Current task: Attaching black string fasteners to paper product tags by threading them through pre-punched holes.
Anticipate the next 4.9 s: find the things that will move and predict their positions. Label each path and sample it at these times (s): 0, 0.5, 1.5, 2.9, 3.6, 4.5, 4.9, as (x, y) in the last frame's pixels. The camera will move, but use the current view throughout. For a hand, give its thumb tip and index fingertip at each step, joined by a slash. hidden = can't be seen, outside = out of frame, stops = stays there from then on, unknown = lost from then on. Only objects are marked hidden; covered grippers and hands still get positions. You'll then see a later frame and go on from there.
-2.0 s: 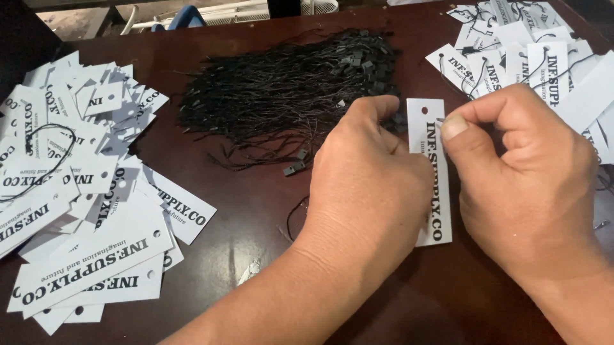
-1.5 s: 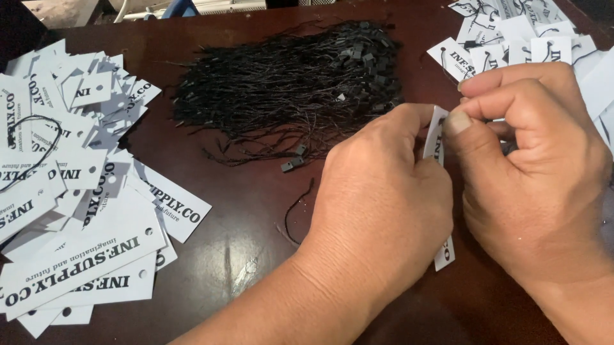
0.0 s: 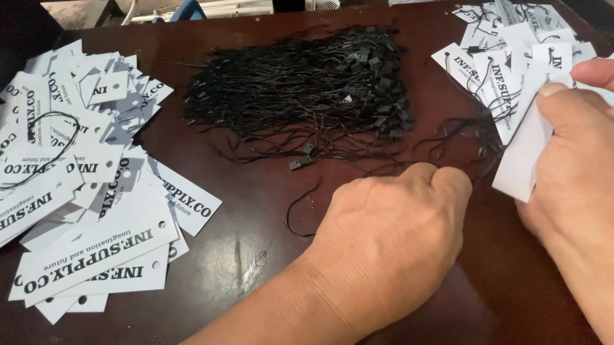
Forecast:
white printed paper tag: (531, 129) (546, 102) outside outside stops
black string fastener: (508, 117) (519, 103) (588, 81) (588, 88) stops
left hand: (436, 209)/(436, 211) (450, 222)/(445, 220) (451, 203)/(442, 208) (337, 180)/(350, 155) (341, 192)/(334, 208) (338, 189)/(330, 203) (338, 191)/(332, 200)
right hand: (553, 90)/(580, 69) (554, 96)/(588, 61) outside (442, 157)/(423, 145) (503, 153)/(485, 154) (492, 157)/(481, 150) (492, 173)/(484, 170)

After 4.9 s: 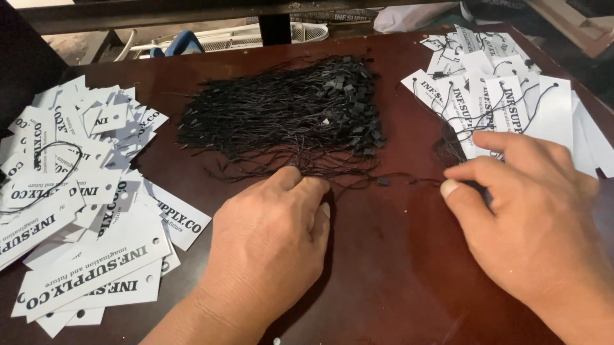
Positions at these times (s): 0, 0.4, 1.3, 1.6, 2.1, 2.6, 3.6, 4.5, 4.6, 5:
black string fastener: (386, 181) (386, 181) (372, 177) (367, 176) (391, 147) (369, 148) (361, 133) (450, 105) (458, 107) (448, 108)
left hand: (317, 206)/(311, 214) (317, 203)/(308, 217) (314, 201)/(317, 202) (317, 200)/(316, 203) (318, 178)/(317, 148) (320, 168)/(326, 179) (251, 142)/(254, 163) (270, 158)/(270, 171) (270, 158)/(270, 170) (297, 168)/(297, 163)
right hand: (456, 186)/(450, 183) (449, 191)/(451, 191) (382, 190)/(376, 173) (382, 174)/(387, 180) (427, 121)/(423, 119) (404, 140)/(407, 137) (435, 123)/(427, 127) (482, 80)/(469, 79) (495, 74)/(480, 65) (475, 106)/(461, 92)

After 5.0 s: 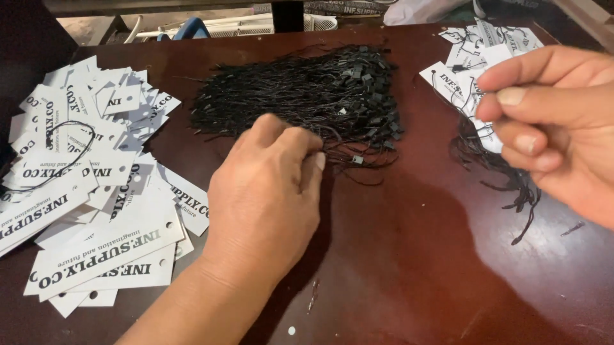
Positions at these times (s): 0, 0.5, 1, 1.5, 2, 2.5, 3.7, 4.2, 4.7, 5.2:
white printed paper tag: (38, 208) (38, 208) (38, 208) (38, 208) (38, 208) (38, 208) (67, 203) (226, 98) (320, 138) (381, 188)
black string fastener: (472, 101) (413, 103) (442, 160) (449, 171) (443, 168) (396, 177) (384, 180) (387, 178) (383, 182) (404, 168)
left hand: (315, 157)/(315, 152) (454, 144)/(428, 160) (394, 199)/(396, 207) (373, 230)/(374, 239) (366, 225)/(364, 236) (291, 162)/(280, 146) (125, 146)/(119, 145) (251, 85)/(198, 94) (300, 145)/(324, 117) (380, 179)/(401, 141)
right hand: (501, 99)/(487, 85) (436, 102)/(443, 64) (491, 72)/(503, 47) (524, 61)/(525, 48) (526, 45)/(532, 38) (445, 111)/(449, 95) (405, 150)/(403, 142) (414, 140)/(415, 142) (402, 147)/(402, 159) (405, 145)/(412, 157)

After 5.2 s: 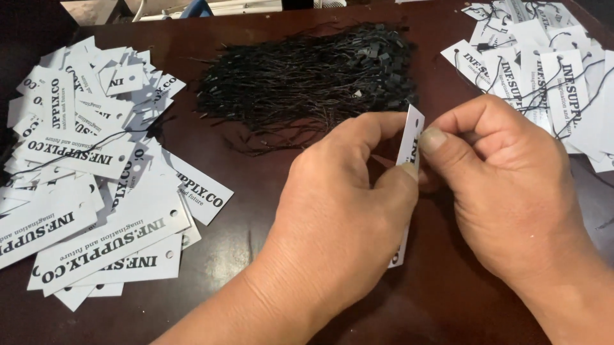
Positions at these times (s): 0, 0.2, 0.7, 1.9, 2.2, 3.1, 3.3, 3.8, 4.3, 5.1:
white printed paper tag: (407, 182) (403, 193) (400, 208) (389, 206) (414, 223) (404, 201) (393, 198) (407, 195) (433, 182) (471, 162)
black string fastener: (422, 158) hidden hidden hidden hidden hidden hidden hidden hidden (450, 98)
left hand: (400, 171)/(423, 128) (388, 179)/(415, 132) (399, 188)/(421, 145) (393, 175)/(417, 145) (397, 160)/(415, 162) (435, 130)/(438, 149) (423, 121)/(432, 149) (410, 134)/(403, 148) (427, 121)/(406, 130) (413, 99)/(414, 117)
right hand: (425, 133)/(432, 147) (422, 140)/(427, 151) (418, 151)/(420, 164) (422, 144)/(420, 157) (414, 151)/(415, 163) (431, 142)/(426, 159) (428, 135)/(426, 156) (415, 144)/(415, 159) (464, 155)/(419, 141) (461, 194)/(425, 112)

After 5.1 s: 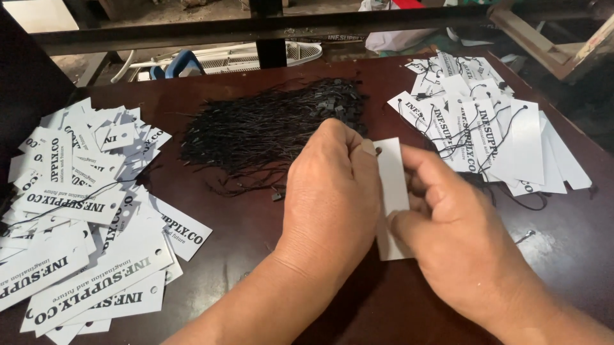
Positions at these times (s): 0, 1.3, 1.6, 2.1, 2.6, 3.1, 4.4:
white printed paper tag: (393, 199) (494, 134) (521, 125) (511, 144) (479, 159) stops
black string fastener: (377, 151) (465, 126) (496, 115) (485, 142) stops
black string fastener: hidden hidden (330, 187) (330, 187) (330, 187) (332, 185) (348, 172)
left hand: (356, 149)/(359, 162) (381, 216)/(366, 223) (290, 180)/(284, 186) (248, 186)/(250, 190) (254, 193)/(255, 196) (258, 194)/(258, 197) (336, 182)/(345, 139)
right hand: (403, 223)/(372, 156) (502, 151)/(495, 132) (498, 150)/(514, 127) (486, 151)/(496, 121) (349, 206)/(333, 185) (349, 202)/(335, 178) (359, 176)/(356, 167)

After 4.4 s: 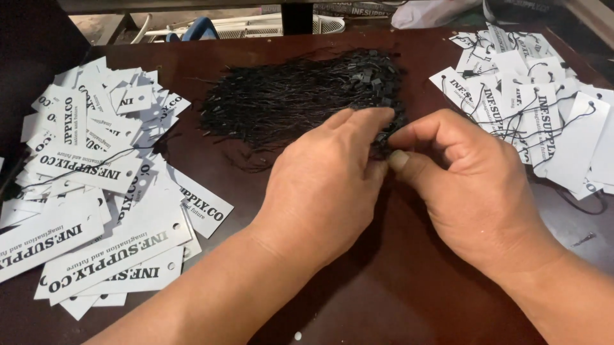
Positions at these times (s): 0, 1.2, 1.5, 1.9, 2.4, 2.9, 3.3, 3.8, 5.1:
white printed paper tag: (84, 168) (84, 168) (84, 168) (84, 168) (84, 168) (84, 168) (84, 168) (84, 168) (284, 157)
black string fastener: (386, 153) (397, 131) (400, 164) (389, 191) (391, 173) (399, 175) (386, 178) (381, 183) (382, 181)
left hand: (373, 163)/(386, 116) (295, 119)/(313, 107) (354, 147)/(355, 159) (385, 183)/(391, 94) (382, 171)/(389, 172) (388, 169)/(400, 126) (371, 142)/(364, 126) (126, 163)/(96, 165) (252, 162)/(259, 176)
right hand: (398, 159)/(394, 148) (489, 129)/(484, 118) (464, 157)/(437, 142) (401, 193)/(372, 168) (397, 178)/(398, 185) (390, 179)/(398, 180) (409, 176)/(412, 181) stops

